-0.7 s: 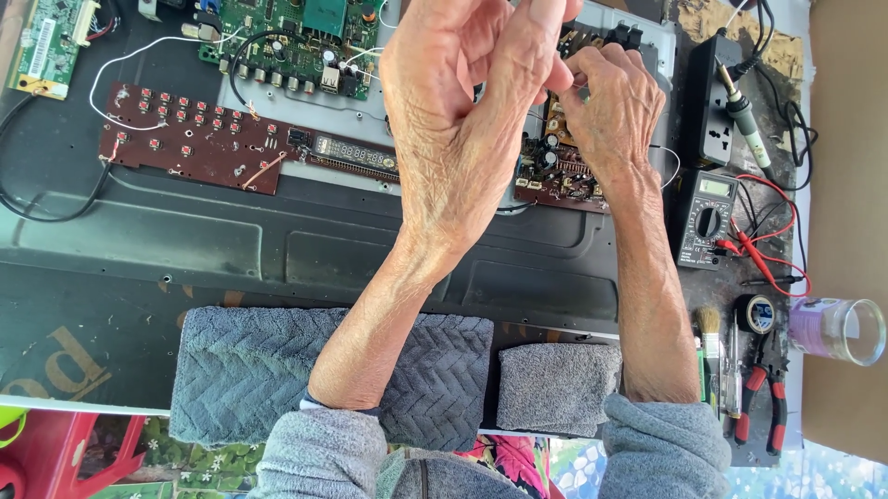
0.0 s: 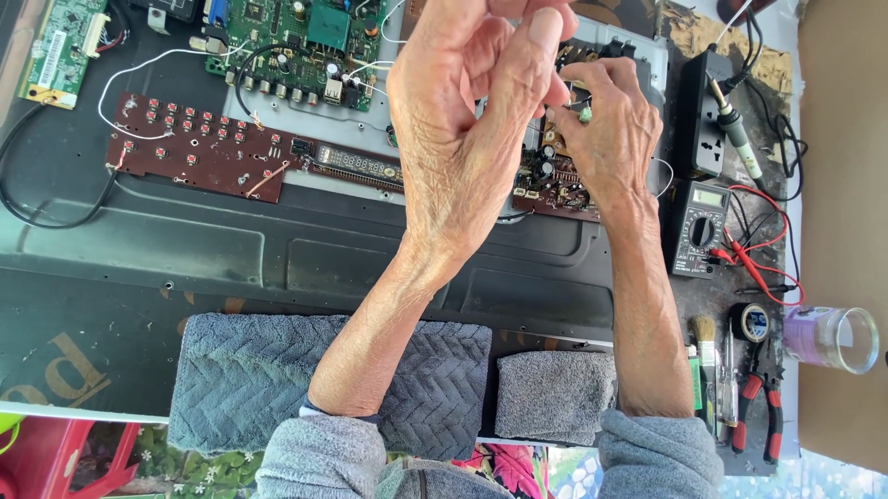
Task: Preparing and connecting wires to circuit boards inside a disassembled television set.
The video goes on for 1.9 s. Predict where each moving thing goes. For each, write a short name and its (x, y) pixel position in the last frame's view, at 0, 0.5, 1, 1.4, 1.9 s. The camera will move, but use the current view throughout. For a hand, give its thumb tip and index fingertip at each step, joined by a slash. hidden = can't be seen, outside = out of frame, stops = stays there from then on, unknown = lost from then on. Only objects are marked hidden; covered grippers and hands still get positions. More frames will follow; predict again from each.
short thin wire piece: hidden (759, 36) (868, 65) (830, 36) (628, 88)
left hand: (540, 23)/(556, 7) (549, 22)/outside (558, 13)/outside (599, 24)/(622, 5) (664, 100)/(661, 80)
right hand: (560, 110)/(566, 77) (719, 17)/outside outside (843, 56)/(852, 37) (632, 98)/(615, 105)

